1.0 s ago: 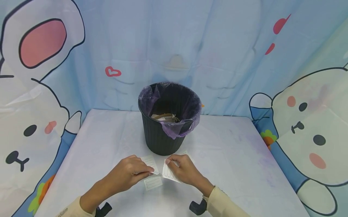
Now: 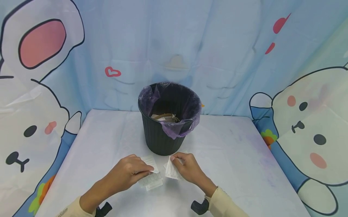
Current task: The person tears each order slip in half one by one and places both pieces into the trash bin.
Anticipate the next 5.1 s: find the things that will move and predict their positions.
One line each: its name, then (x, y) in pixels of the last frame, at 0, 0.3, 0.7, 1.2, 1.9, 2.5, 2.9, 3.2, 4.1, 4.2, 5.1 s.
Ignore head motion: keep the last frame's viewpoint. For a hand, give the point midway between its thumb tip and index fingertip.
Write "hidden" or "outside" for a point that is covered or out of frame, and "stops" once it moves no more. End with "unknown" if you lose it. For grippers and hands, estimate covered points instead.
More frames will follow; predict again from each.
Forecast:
torn half of white order slip: (151, 165) (151, 164) (156, 146) (157, 112) (159, 107) (156, 104) (158, 101) hidden hidden hidden hidden
torn half of white order slip: (172, 170) (173, 171) (185, 148) (189, 107) (179, 120) hidden hidden hidden hidden hidden hidden
white lined order slip: (153, 181) (153, 181) (153, 181) (153, 181) (153, 181) (153, 181) (153, 181) (153, 181) (153, 181) (153, 181) (157, 173)
left hand: (162, 170) (164, 168) (165, 140) (162, 107) (165, 103) (166, 105) (166, 104) (167, 108) (153, 149) (154, 153) (158, 158)
right hand: (179, 158) (181, 158) (195, 137) (199, 99) (191, 100) (197, 102) (203, 106) (205, 107) (213, 132) (213, 136) (199, 157)

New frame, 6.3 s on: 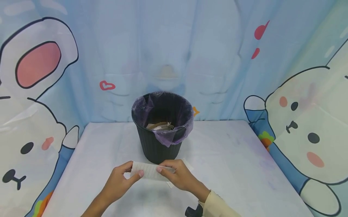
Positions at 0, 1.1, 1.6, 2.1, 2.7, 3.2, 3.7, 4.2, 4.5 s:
white lined order slip: (151, 172) (151, 187) (151, 185) (153, 182) stops
left hand: (155, 168) (157, 178) (158, 179) (159, 177) stops
right hand: (167, 168) (165, 177) (168, 176) (168, 174) (169, 172) (170, 170) stops

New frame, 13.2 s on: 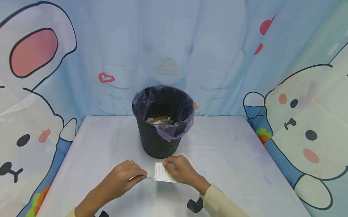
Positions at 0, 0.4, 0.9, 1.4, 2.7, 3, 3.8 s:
white lined order slip: (159, 173) (160, 173) (161, 173) (163, 172) (175, 142) (178, 119) (169, 116)
torn half of white order slip: hidden hidden hidden hidden (146, 143) (146, 123) (150, 114)
left hand: (157, 174) (157, 175) (158, 175) (158, 175) (153, 137) (150, 120) (156, 110)
right hand: (174, 163) (174, 162) (175, 162) (176, 162) (189, 135) (192, 112) (180, 104)

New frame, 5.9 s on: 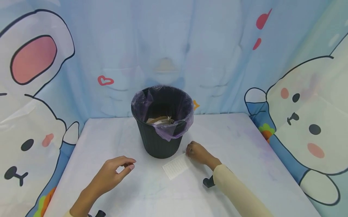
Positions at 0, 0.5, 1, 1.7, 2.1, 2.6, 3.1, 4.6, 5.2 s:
white lined order slip: (177, 166) (172, 170) (160, 175) (155, 179) (154, 178) (155, 178) (156, 178) (157, 177) (159, 177)
left hand: (147, 163) (161, 168) (168, 173) (166, 173) (165, 172) (165, 171) (164, 170) (163, 167) (163, 167)
right hand: (196, 152) (193, 158) (183, 165) (175, 167) (171, 167) (169, 167) (170, 168) (171, 164) (171, 164)

